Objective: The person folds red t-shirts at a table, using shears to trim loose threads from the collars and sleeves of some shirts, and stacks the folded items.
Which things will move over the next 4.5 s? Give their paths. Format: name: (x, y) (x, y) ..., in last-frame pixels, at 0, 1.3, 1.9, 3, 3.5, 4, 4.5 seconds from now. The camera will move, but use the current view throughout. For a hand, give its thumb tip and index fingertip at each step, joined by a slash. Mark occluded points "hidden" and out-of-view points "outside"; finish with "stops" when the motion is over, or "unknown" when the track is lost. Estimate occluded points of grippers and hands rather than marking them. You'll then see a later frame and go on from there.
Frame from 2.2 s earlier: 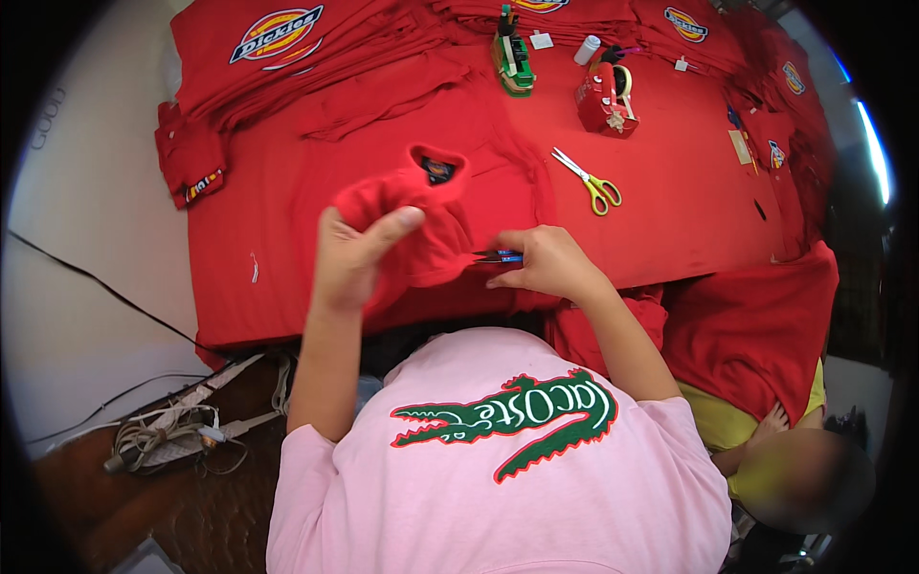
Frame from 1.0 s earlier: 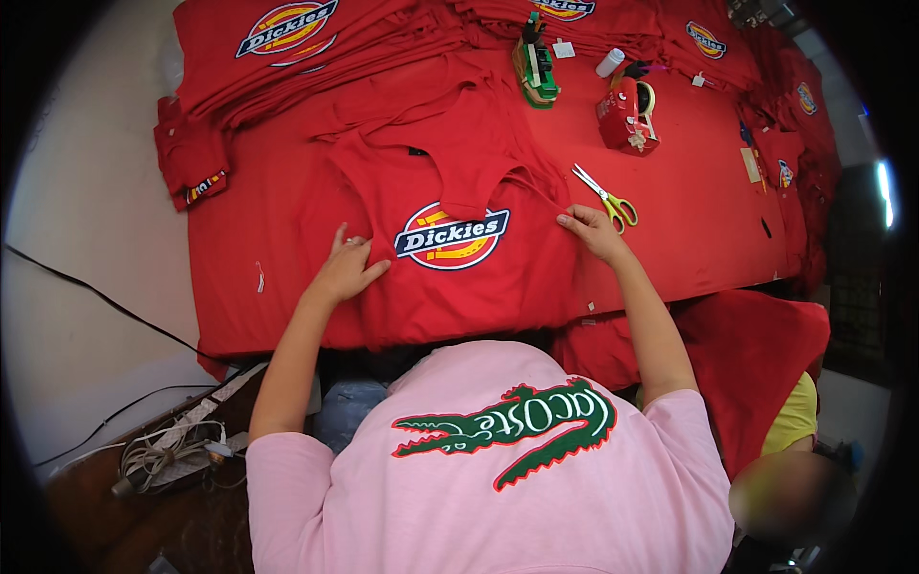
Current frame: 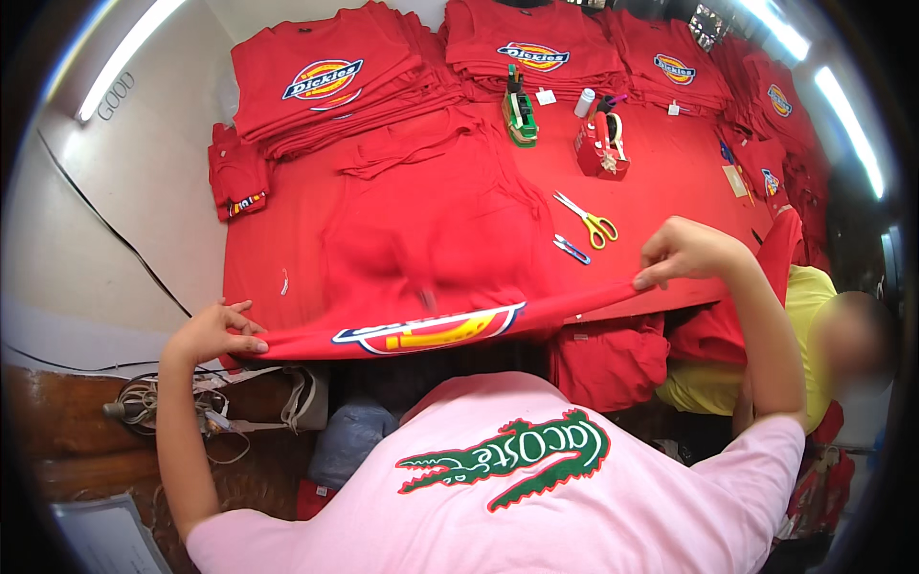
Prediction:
red sleeveless Dickies shirt: (431, 313) (443, 280) (446, 280) (446, 273) (449, 286) stops
left hand: (262, 351)/(237, 347) (333, 326)/(333, 325) (364, 214)/(369, 225) (349, 299)/(350, 297) (347, 317)/(338, 314) (386, 268)/(376, 248) (386, 215)/(364, 189)
right hand: (646, 281)/(653, 271) (564, 286)/(561, 282) (504, 189)/(505, 197) (545, 275)/(558, 278) (559, 289)/(570, 288) (503, 237)/(502, 213) (485, 190)/(485, 165)

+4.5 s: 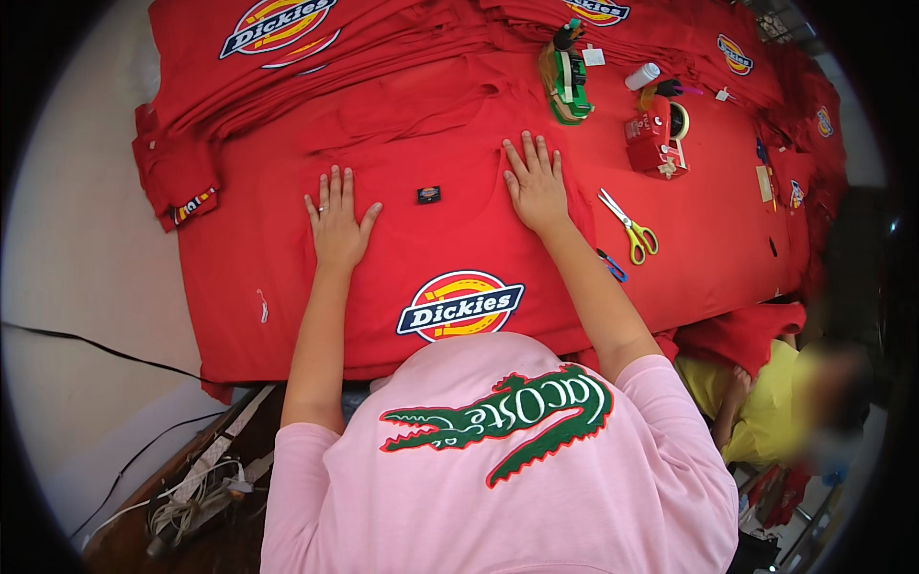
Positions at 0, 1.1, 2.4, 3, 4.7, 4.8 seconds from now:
red sleeveless Dickies shirt: (454, 280) (454, 280) (428, 182) outside (268, 26) (268, 26)
red sleeveless Dickies shirt: (416, 122) (416, 122) (416, 122) (416, 122) (480, 241) (482, 245)
blue thread snips: (612, 265) (612, 265) (612, 265) (612, 265) (621, 247) (619, 240)
left hand: (378, 204)/(345, 169) (345, 357)/(325, 346) (144, 245)/(163, 204) (111, 81)/(120, 74) (480, 166)/(467, 155) (481, 200)/(464, 190)
right hand: (509, 173)/(512, 139) (587, 306)/(605, 285) (689, 88)/(668, 55) outside (621, 251)/(621, 245) (621, 243)/(616, 238)

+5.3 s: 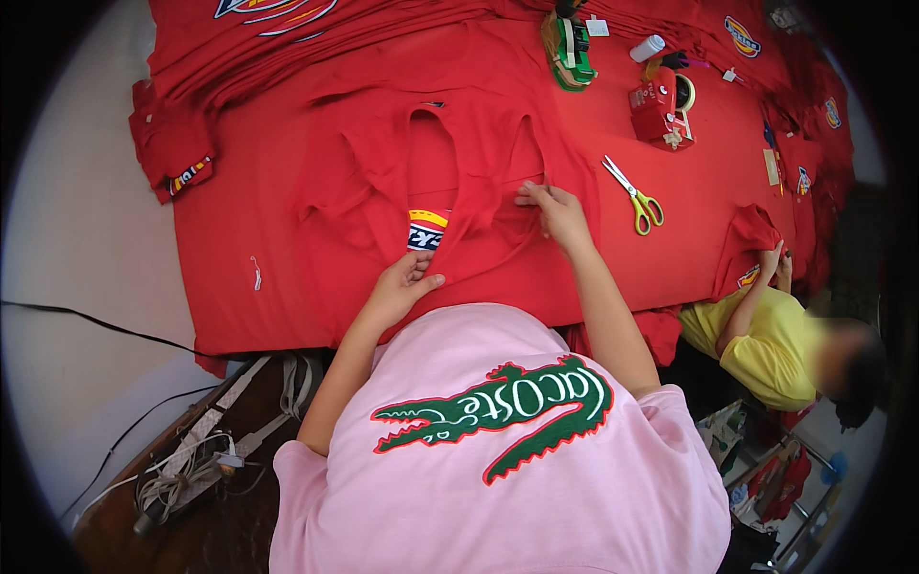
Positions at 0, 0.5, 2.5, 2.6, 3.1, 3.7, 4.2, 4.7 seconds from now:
red sleeveless Dickies shirt: (459, 222) (446, 217) (442, 205) (444, 204) (454, 214) (447, 154) (446, 157) (451, 163)
blue thread snips: (546, 188) (521, 182) (614, 198) (612, 203) (608, 232) (649, 63) (632, 235) (630, 237)
left hand: (442, 279)/(435, 258) (384, 167)/(371, 158) (298, 250)/(305, 248) (304, 253)/(310, 252) (307, 265)/(306, 267) (269, 67)/(262, 59) (306, 273)/(307, 262) (328, 245)/(336, 217)
right hand: (527, 183)/(525, 196) (501, 176)/(514, 184) (587, 198)/(583, 194) (584, 203)/(581, 200) (586, 226)/(595, 233) (620, 54)/(620, 57) (621, 238)/(636, 217) (580, 228)/(570, 211)

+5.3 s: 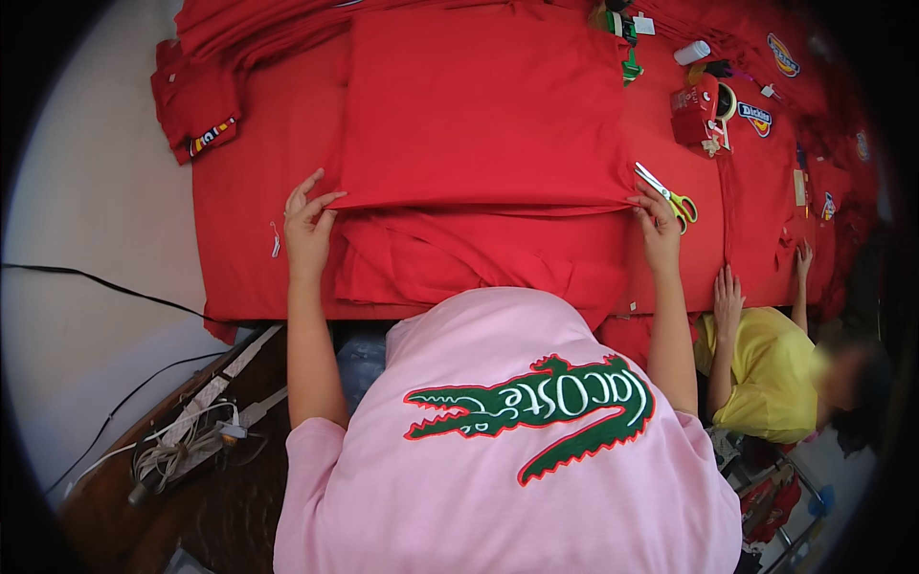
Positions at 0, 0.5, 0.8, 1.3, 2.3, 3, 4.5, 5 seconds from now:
red sleeveless Dickies shirt: (488, 129) (482, 102) (474, 100) (475, 107) (501, 127) (477, 150) (475, 375) (523, 342)
left hand: (330, 210)/(340, 189) (332, 123)/(347, 131) (326, 126)/(342, 130) (426, 139)/(419, 116) (374, 147)/(370, 149) (438, 229)/(417, 194) (530, 384)/(535, 350) (392, 506)/(369, 470)
right hand: (637, 208)/(632, 196) (630, 133)/(636, 119) (523, 135)/(524, 124) (507, 128)/(513, 134) (680, 125)/(636, 118) (471, 202)/(480, 177) outside (741, 430)/(751, 409)

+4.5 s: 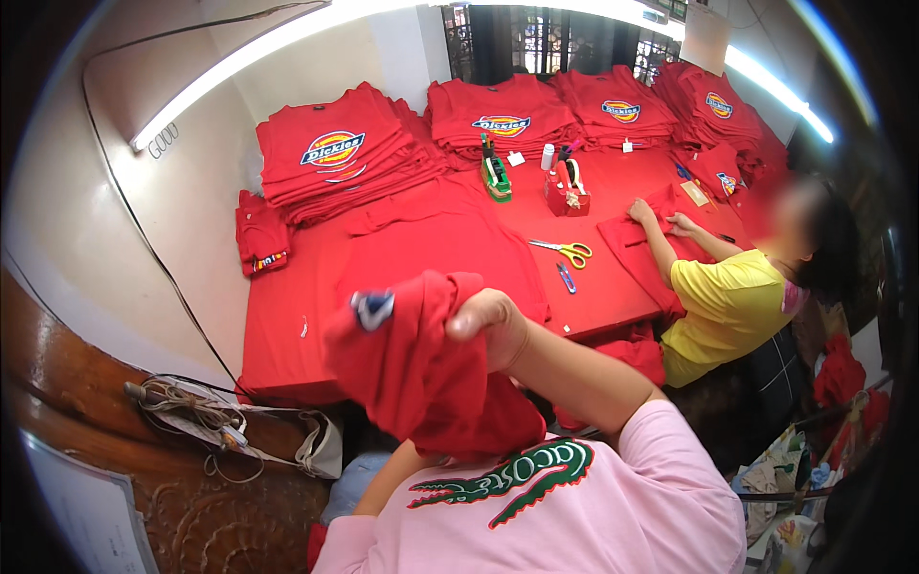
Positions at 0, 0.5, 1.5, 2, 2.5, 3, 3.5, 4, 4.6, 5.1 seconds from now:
red sleeveless Dickies shirt: (431, 366) (450, 319) (398, 203) (429, 138) (443, 291) stops
left hand: (471, 361)/(472, 343) (346, 381)/(337, 360) (111, 228)/(130, 193) (193, 216)/(185, 196) (365, 396)/(362, 391) (363, 383)/(359, 366) (364, 360)/(358, 350) (386, 293)/(366, 274) (411, 267)/(401, 245) (418, 259)/(412, 248)
right hand: (470, 328)/(409, 330) (638, 280)/(627, 261) (689, 73)/(684, 51) (656, 104)/(655, 93) (570, 364)/(566, 361) (563, 328)/(566, 321) (527, 301)/(531, 288) (489, 272)/(499, 245) (452, 248)/(455, 225) (523, 260)/(529, 239)

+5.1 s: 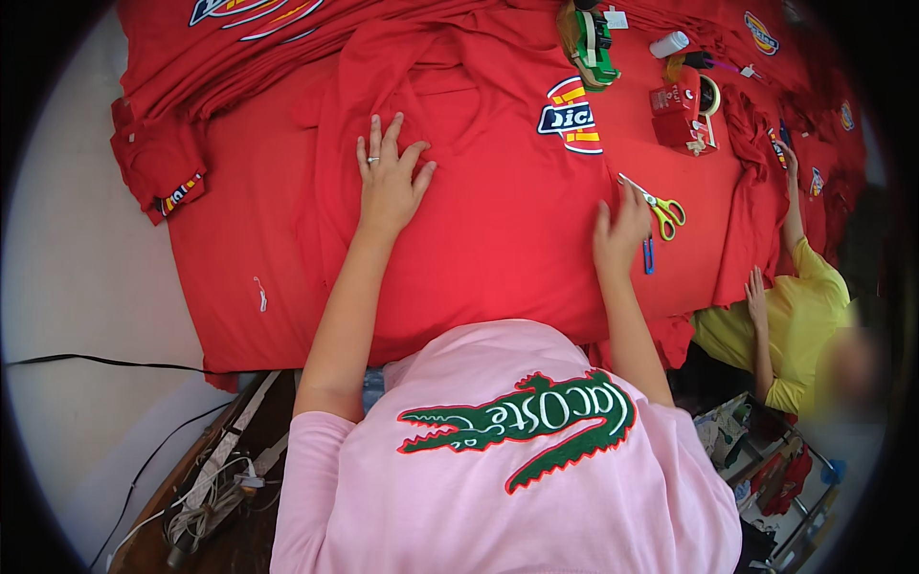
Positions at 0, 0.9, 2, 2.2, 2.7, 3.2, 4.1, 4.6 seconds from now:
red sleeveless Dickies shirt: (474, 215) (478, 223) (467, 214) (460, 213) (505, 246) (663, 299) (497, 256) (477, 227)
blue thread snips: (648, 254) (650, 246) (639, 227) (643, 241) stops
left hand: (433, 164)/(423, 142) (445, 182)/(440, 189) (347, 301)/(331, 297) (350, 292)/(332, 287) (415, 344)/(396, 341) (499, 451)/(501, 404) (414, 456)/(434, 444) (403, 369)/(399, 348)
right hand: (604, 202)/(624, 179) (653, 250)/(657, 240) (625, 229)/(638, 208) (536, 251)/(533, 219) (424, 337)/(377, 324) unknown

